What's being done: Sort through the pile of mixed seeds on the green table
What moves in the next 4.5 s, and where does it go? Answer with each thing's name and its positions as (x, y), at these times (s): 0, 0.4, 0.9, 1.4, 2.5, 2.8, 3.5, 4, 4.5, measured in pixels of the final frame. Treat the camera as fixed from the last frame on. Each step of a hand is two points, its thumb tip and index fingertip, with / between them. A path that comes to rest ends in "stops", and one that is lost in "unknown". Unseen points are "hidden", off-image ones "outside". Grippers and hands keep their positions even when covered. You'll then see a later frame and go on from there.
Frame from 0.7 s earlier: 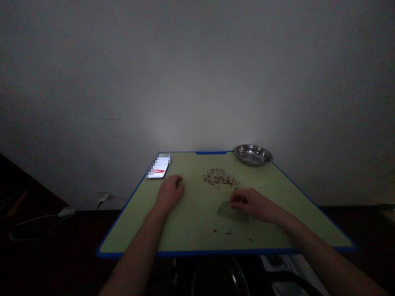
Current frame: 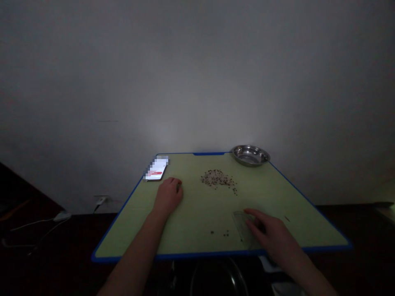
clear plastic protractor: (245, 229) (230, 227) (218, 227) (223, 240) (248, 195) (229, 190) (221, 181) (192, 182) (212, 176)
right hand: (247, 220)/(242, 212) (233, 218)/(229, 208) (215, 218)/(209, 215) (219, 231)/(212, 230) (245, 189)/(245, 193) (230, 188)/(228, 188) (214, 175)/(215, 176) (192, 178)/(194, 179) (212, 170)/(215, 172)

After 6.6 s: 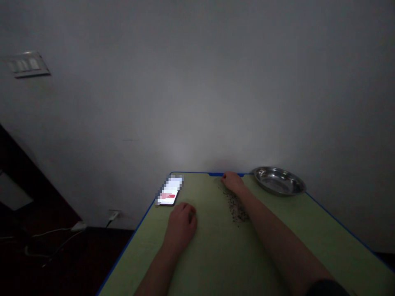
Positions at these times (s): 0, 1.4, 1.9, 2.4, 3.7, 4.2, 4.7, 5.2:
clear plastic protractor: (225, 184) (211, 220) (258, 205) (276, 224) (248, 234) (230, 230) (225, 255) (254, 248)
left hand: (192, 217)/(195, 214) (190, 211)/(190, 201) (190, 211)/(191, 202) (191, 211)/(191, 203) (191, 212)/(193, 205) stops
right hand: (222, 179)/(223, 180) (207, 214)/(204, 213) (247, 198)/(248, 202) (267, 215)/(269, 219) (246, 221)/(247, 224) (226, 223)/(225, 223) (219, 248)/(215, 247) (246, 238)/(246, 239)

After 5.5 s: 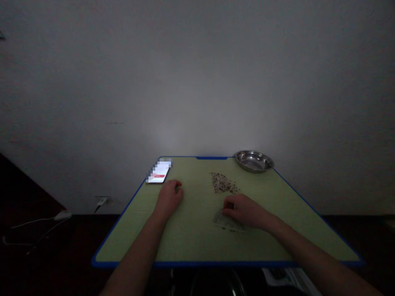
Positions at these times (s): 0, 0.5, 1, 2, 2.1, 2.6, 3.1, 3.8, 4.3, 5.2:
clear plastic protractor: (229, 220) (229, 249) (232, 249) (235, 173) (235, 173) (242, 183) (249, 194) (266, 197) (254, 210) (248, 216)
right hand: (224, 212)/(226, 213) (223, 238)/(223, 238) (226, 240)/(227, 240) (236, 170)/(235, 171) (238, 170)/(235, 170) (244, 180)/(239, 180) (252, 192)/(244, 191) (263, 190)/(258, 187) (252, 203)/(247, 199) (246, 208)/(240, 204)

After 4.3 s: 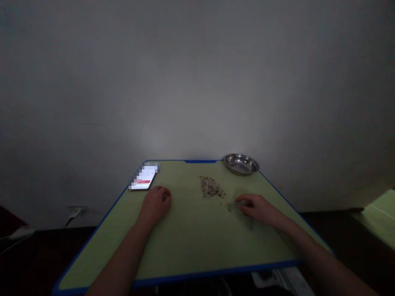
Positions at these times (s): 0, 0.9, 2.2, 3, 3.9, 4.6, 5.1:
clear plastic protractor: (242, 214) (237, 221) (234, 222) (235, 225) (224, 217) (216, 254) (216, 260)
right hand: (240, 207)/(235, 203) (235, 212)/(228, 208) (232, 213)/(226, 210) (234, 216)/(227, 212) (222, 210)/(216, 208) (209, 248)/(201, 249) (208, 253)/(202, 257)

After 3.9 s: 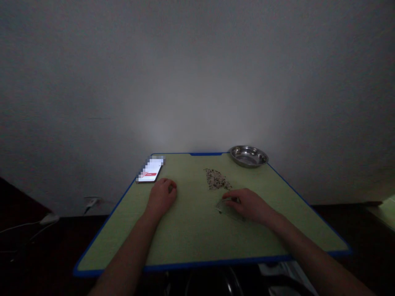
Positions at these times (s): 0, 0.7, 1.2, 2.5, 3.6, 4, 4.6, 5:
clear plastic protractor: (230, 209) (222, 243) (222, 249) (248, 197) (231, 198) (224, 200) (237, 209) (237, 205)
right hand: (227, 202)/(222, 199) (215, 237)/(207, 239) (214, 243)/(208, 246) (246, 191)/(244, 191) (230, 191)/(229, 192) (224, 193)/(221, 194) (233, 201)/(234, 204) (233, 199)/(233, 201)

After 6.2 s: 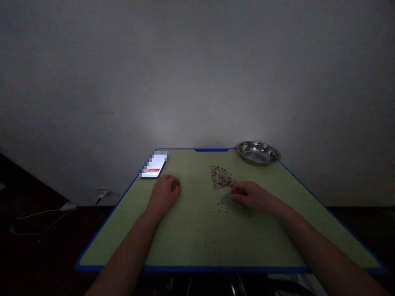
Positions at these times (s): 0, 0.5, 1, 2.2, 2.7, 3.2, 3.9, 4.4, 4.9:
clear plastic protractor: (236, 205) (235, 203) (224, 211) (244, 220) (237, 212) (222, 179) (206, 174) (220, 159) (221, 156)
right hand: (232, 197)/(232, 200) (232, 194)/(232, 197) (220, 203)/(220, 204) (239, 213)/(239, 216) (232, 204)/(230, 205) (219, 175)/(219, 175) (205, 166)/(203, 164) (217, 155)/(217, 153) (220, 153)/(217, 152)

